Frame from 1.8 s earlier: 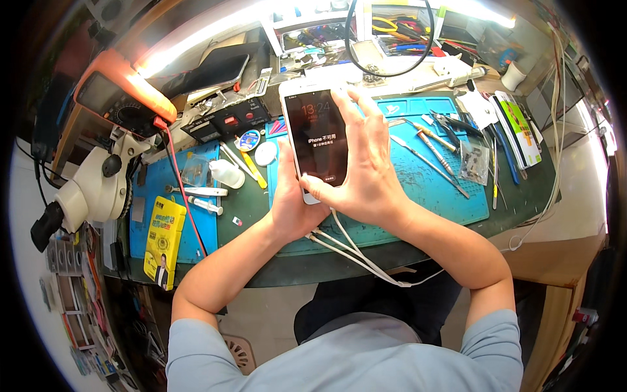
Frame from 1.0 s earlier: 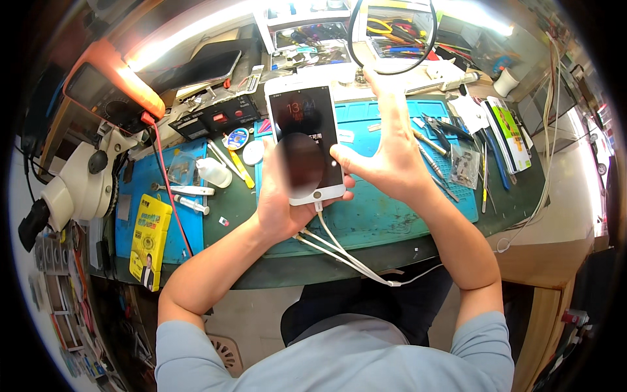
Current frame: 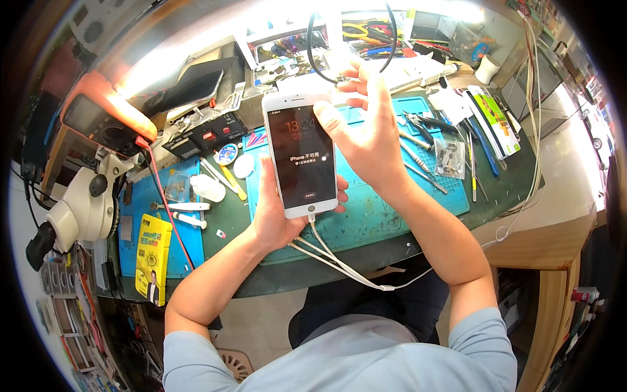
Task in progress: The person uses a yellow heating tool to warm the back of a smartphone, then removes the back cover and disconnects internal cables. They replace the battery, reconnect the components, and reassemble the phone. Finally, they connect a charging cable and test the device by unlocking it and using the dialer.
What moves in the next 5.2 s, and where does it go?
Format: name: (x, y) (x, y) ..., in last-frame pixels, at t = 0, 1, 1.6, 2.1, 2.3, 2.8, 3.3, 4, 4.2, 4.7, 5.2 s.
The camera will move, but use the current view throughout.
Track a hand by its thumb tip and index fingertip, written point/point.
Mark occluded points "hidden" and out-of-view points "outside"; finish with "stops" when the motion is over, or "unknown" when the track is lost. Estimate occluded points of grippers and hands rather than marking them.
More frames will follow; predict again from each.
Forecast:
white smartphone: (301, 155) (305, 156) (302, 156) (311, 157) (310, 157) (287, 149) (280, 144) (286, 146) (286, 146) (294, 149) (304, 152)
left hand: (256, 153)/(330, 158) (256, 154)/(332, 159) (254, 155)/(329, 161) (259, 154)/(336, 161) (260, 154)/(327, 150) (243, 154)/(309, 146) (234, 153)/(306, 135) (241, 153)/(317, 142) (240, 154)/(312, 140) (244, 151)/(316, 140) (256, 153)/(315, 143)
right hand: (321, 109)/(351, 63) (316, 127)/(331, 81) (313, 127)/(346, 69) (302, 120)/(357, 50) (292, 145)/(335, 64) (323, 156)/(335, 96) (306, 168)/(305, 122) (309, 181)/(307, 120) (313, 171)/(306, 122) (316, 157)/(312, 115) (298, 142)/(312, 102)

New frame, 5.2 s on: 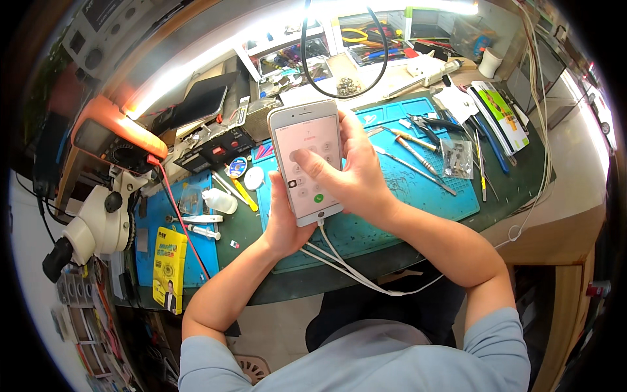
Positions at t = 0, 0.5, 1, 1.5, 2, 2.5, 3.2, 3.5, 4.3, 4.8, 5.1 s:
white smartphone: (310, 163) (306, 160) (307, 158) (286, 161) (303, 162) (304, 162) (303, 163) (301, 161) (300, 160) (305, 159) (305, 156)
left hand: (263, 166)/(322, 151) (260, 163)/(327, 150) (257, 165)/(319, 151) (250, 170)/(286, 153) (259, 166)/(317, 151) (260, 165)/(319, 149) (258, 162)/(320, 148) stops
right hand: (302, 154)/(314, 112) (327, 153)/(319, 109) (321, 163)/(317, 107) (289, 170)/(310, 109) (311, 170)/(318, 109) (315, 170)/(322, 109) (319, 172)/(321, 108) (322, 175)/(319, 106) (310, 197)/(299, 148) (305, 230)/(292, 187) (311, 242)/(296, 207)

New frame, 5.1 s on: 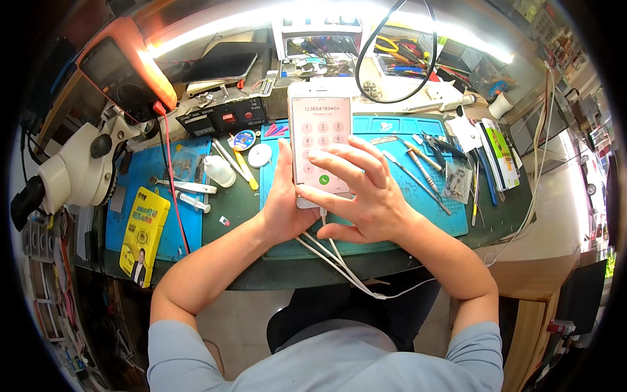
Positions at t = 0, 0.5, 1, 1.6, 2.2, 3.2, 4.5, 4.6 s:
white smartphone: (322, 145) (323, 145) (321, 146) (323, 147) (324, 147) (327, 149) (334, 154) (334, 154)
left hand: (276, 138)/(335, 137) (276, 140)/(344, 143) (277, 138)/(345, 143) (280, 141)/(339, 138) (280, 139)/(347, 147) (279, 141)/(344, 144) (285, 140)/(351, 146) (283, 139)/(350, 146)
right hand: (315, 232)/(307, 193) (335, 235)/(327, 196) (355, 230)/(354, 190) (355, 223)/(354, 173) (354, 237)/(349, 190) (353, 214)/(349, 165) (336, 172)/(334, 115) (333, 171)/(330, 114)

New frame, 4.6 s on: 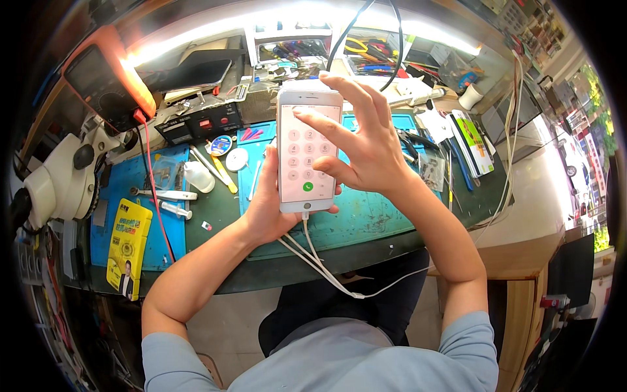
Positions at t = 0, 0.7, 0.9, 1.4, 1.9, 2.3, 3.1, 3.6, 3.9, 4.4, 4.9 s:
right hand: (308, 168)/(303, 113) (300, 204)/(291, 151) (298, 225)/(289, 177) (317, 238)/(306, 197) (335, 198)/(330, 149) (311, 210)/(300, 162) (300, 166)/(300, 116) (319, 162)/(321, 114) (335, 166)/(337, 117) (335, 160)/(340, 112) (330, 223)/(326, 179)

